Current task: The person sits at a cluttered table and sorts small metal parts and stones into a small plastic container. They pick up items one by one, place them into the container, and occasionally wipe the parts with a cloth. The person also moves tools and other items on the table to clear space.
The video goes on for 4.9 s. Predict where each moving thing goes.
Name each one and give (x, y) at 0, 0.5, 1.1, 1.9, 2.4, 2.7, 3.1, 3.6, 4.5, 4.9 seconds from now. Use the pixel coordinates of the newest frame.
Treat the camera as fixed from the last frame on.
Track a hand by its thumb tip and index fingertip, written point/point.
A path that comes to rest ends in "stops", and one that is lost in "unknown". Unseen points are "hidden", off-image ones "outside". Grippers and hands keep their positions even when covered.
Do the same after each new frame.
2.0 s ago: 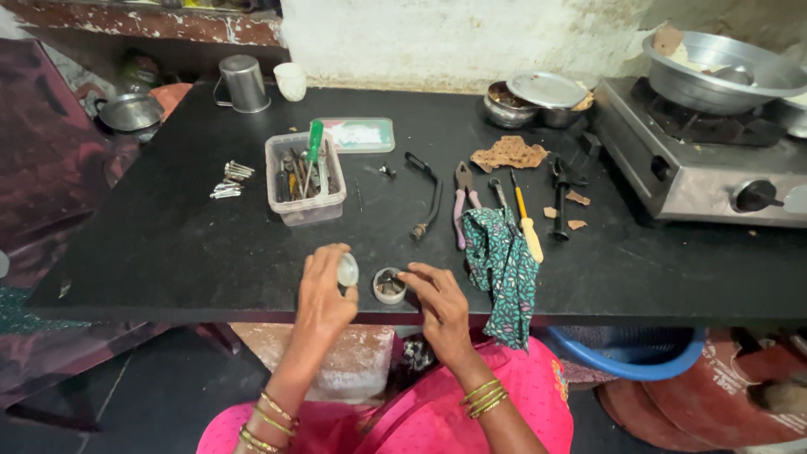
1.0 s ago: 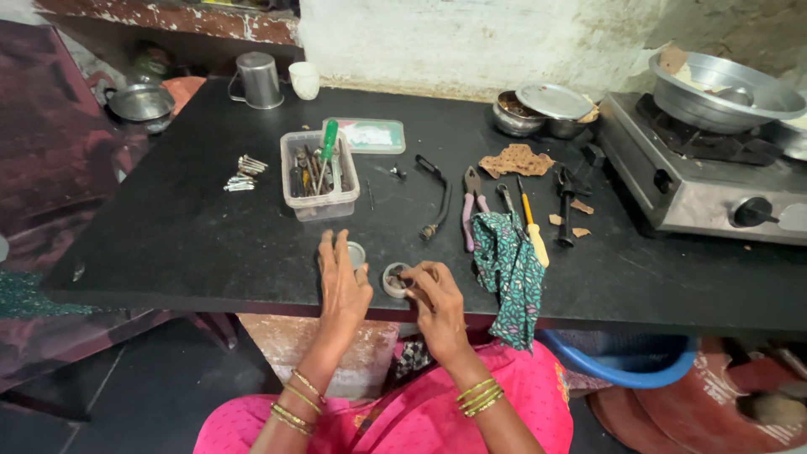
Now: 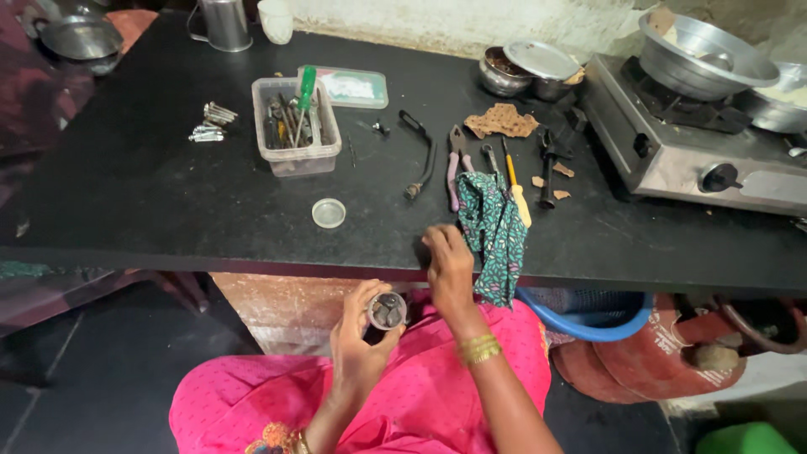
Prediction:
small round plastic container: (386, 311) (390, 311) (400, 325) (391, 327) (376, 328) (377, 330) (376, 328) (381, 326) (380, 323) (386, 309)
small brownish metal nut: hidden (427, 237) (427, 237) (421, 254) (384, 327) hidden hidden hidden hidden hidden
left hand: (401, 324)/(374, 281) (404, 329)/(381, 289) (413, 344)/(396, 319) (403, 341)/(384, 321) (390, 336)/(352, 303) (386, 342)/(359, 305) (386, 339)/(360, 304) (389, 341)/(366, 306) (387, 334)/(371, 311) (398, 322)/(370, 297)
right hand: (432, 245)/(426, 233) (427, 277)/(412, 257) (433, 332)/(412, 311) (422, 254)/(419, 241) (387, 322)/(384, 305) (387, 326)/(384, 307) (390, 330)/(382, 308) (390, 330)/(389, 312) (387, 331)/(388, 323) (412, 307)/(408, 289)

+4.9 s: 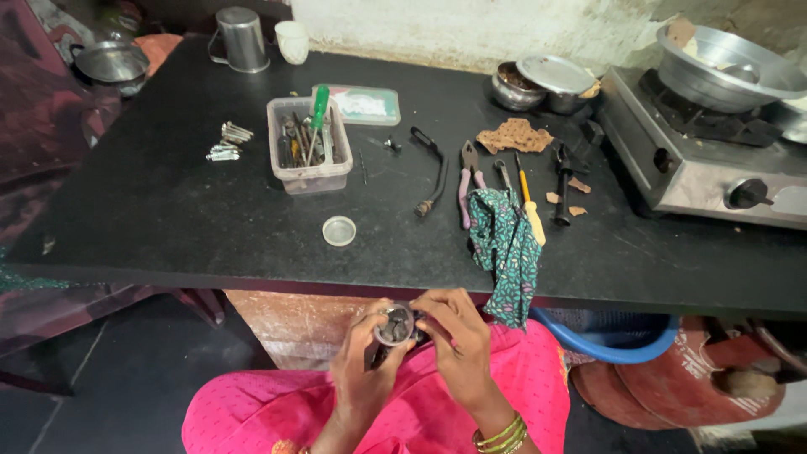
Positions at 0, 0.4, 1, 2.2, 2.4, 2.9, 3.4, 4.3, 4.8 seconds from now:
small round plastic container: (395, 324) (395, 258) (401, 249) stops
small round translucent lid: (339, 231) (339, 231) (339, 231) (339, 231) (339, 231) (339, 231) (339, 231) (341, 235) (366, 234)
left hand: (407, 337)/(379, 313) (404, 272)/(389, 245) (404, 264)/(401, 240) (397, 271)/(397, 248) (395, 272)/(393, 248) (373, 256)/(364, 230) (402, 251)/(393, 244) (349, 243)/(336, 225) (364, 249)/(369, 212)
right hand: (421, 323)/(416, 305) (422, 284)/(408, 250) (423, 273)/(412, 241) (420, 291)/(408, 246) (423, 286)/(412, 248) (424, 272)/(404, 235) (424, 267)/(413, 234) (428, 267)/(427, 234) (430, 268)/(431, 235)

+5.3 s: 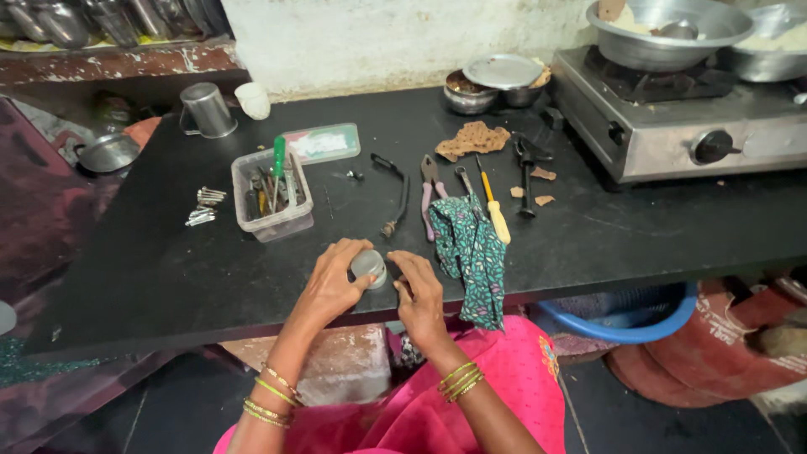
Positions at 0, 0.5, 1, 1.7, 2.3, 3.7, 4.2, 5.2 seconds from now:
small round plastic container: (371, 274) (370, 273) (371, 292) (341, 351) (349, 350) (377, 370) (371, 369) (379, 364)
small round translucent lid: (367, 265) (369, 267) (365, 290) (326, 360) (340, 352) (362, 380) (355, 379) (366, 372)
left hand: (370, 277)/(368, 247) (375, 280)/(371, 249) (376, 295)/(353, 259) (370, 361)/(331, 325) (341, 351)/(346, 329) (355, 363)/(385, 348) (378, 370)/(382, 336) (371, 362)/(381, 334)
right hand: (400, 285)/(391, 253) (395, 283)/(388, 254) (369, 298)/(364, 264) (347, 371)/(323, 338) (354, 362)/(330, 339) (370, 368)/(345, 366) (365, 375)/(341, 364) (376, 364)/(355, 356)

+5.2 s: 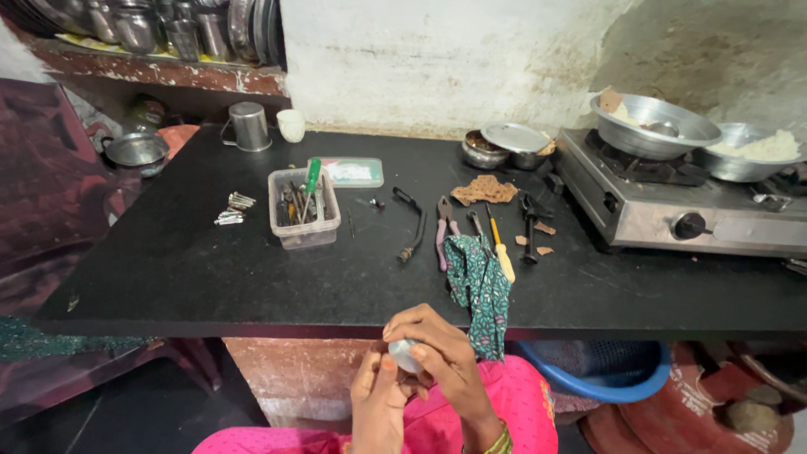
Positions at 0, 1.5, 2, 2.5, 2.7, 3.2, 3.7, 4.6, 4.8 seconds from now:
small round plastic container: (406, 357) (403, 350) (403, 352) (395, 347) (395, 340) (297, 290) (246, 262) stops
small round translucent lid: (406, 353) (403, 346) (403, 348) (395, 344) (395, 336) (297, 285) (247, 258) stops
left hand: (394, 358)/(403, 336) (405, 368)/(387, 334) (402, 361)/(407, 342) (400, 358)/(394, 340) (402, 355)/(390, 323) (317, 295)/(289, 271) (264, 267)/(237, 242) (383, 211)/(387, 190) (382, 220)/(391, 204)
right hand: (417, 347)/(396, 340) (411, 342)/(392, 328) (416, 342)/(393, 333) (408, 338)/(388, 330) (398, 336)/(384, 323) (405, 305)/(404, 286) (404, 303)/(404, 288) (416, 303)/(410, 288) (412, 299)/(410, 290)

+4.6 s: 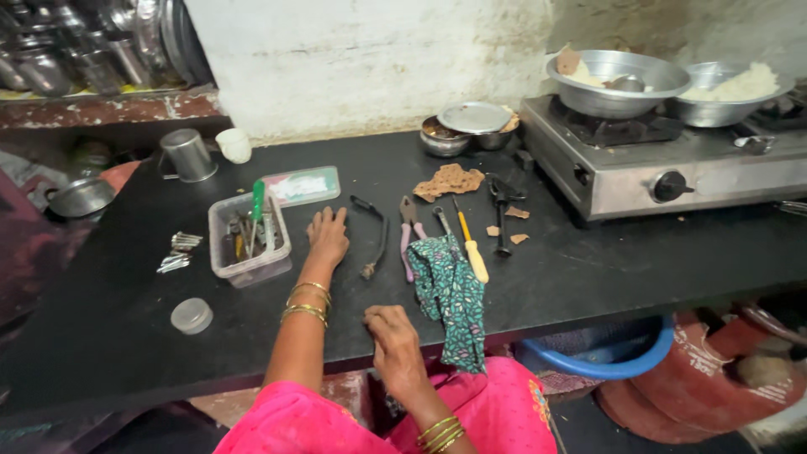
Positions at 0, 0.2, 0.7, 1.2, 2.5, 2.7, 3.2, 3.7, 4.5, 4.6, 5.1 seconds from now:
small black and silver metal part: hidden hidden (336, 302) (338, 311) (330, 309) (328, 304) (320, 291) (318, 292) (331, 304) (330, 304) (324, 299)
green patterned cloth: (448, 295) (448, 295) (442, 279) (394, 288) (363, 319) (357, 316) (360, 296) (352, 298) (364, 294) (357, 297) (365, 292)
left hand: (344, 229)/(345, 206) (344, 239)/(349, 221) (346, 313)/(341, 280) (355, 321)/(339, 282) (335, 310)/(342, 296) (330, 308)/(338, 299) (317, 301)/(322, 284) (316, 304)/(320, 286) (343, 317)/(335, 297) (341, 318)/(335, 295) (336, 312)/(324, 293)
right hand: (379, 333)/(369, 320) (375, 329)/(370, 321) (410, 291)/(427, 248) (395, 300)/(384, 271) (362, 319)/(347, 289) (358, 318)/(345, 292) (374, 312)/(355, 289) (364, 330)/(334, 309) (379, 312)/(358, 292) (372, 317)/(348, 300) (378, 315)/(353, 293)

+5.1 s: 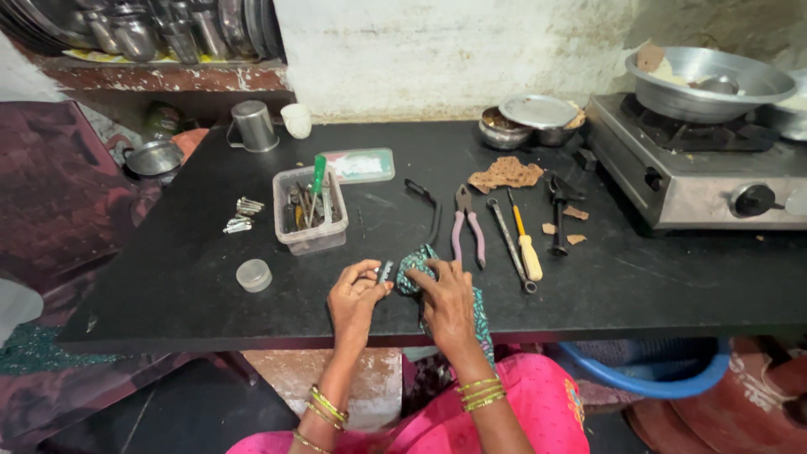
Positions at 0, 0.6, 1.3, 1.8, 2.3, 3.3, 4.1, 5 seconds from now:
small round plastic container: (255, 276) (255, 276) (255, 276) (255, 276) (256, 271) hidden (201, 261) (201, 261)
small round translucent lid: (253, 272) (253, 272) (253, 272) (253, 272) (255, 268) hidden (200, 258) (200, 258)
left hand: (388, 286)/(379, 267) (312, 216)/(314, 208) (287, 185)/(289, 180) (263, 191)/(270, 184) (270, 278)/(251, 251) (237, 234)/(255, 194) (252, 234)/(252, 221) (285, 183)/(278, 181)

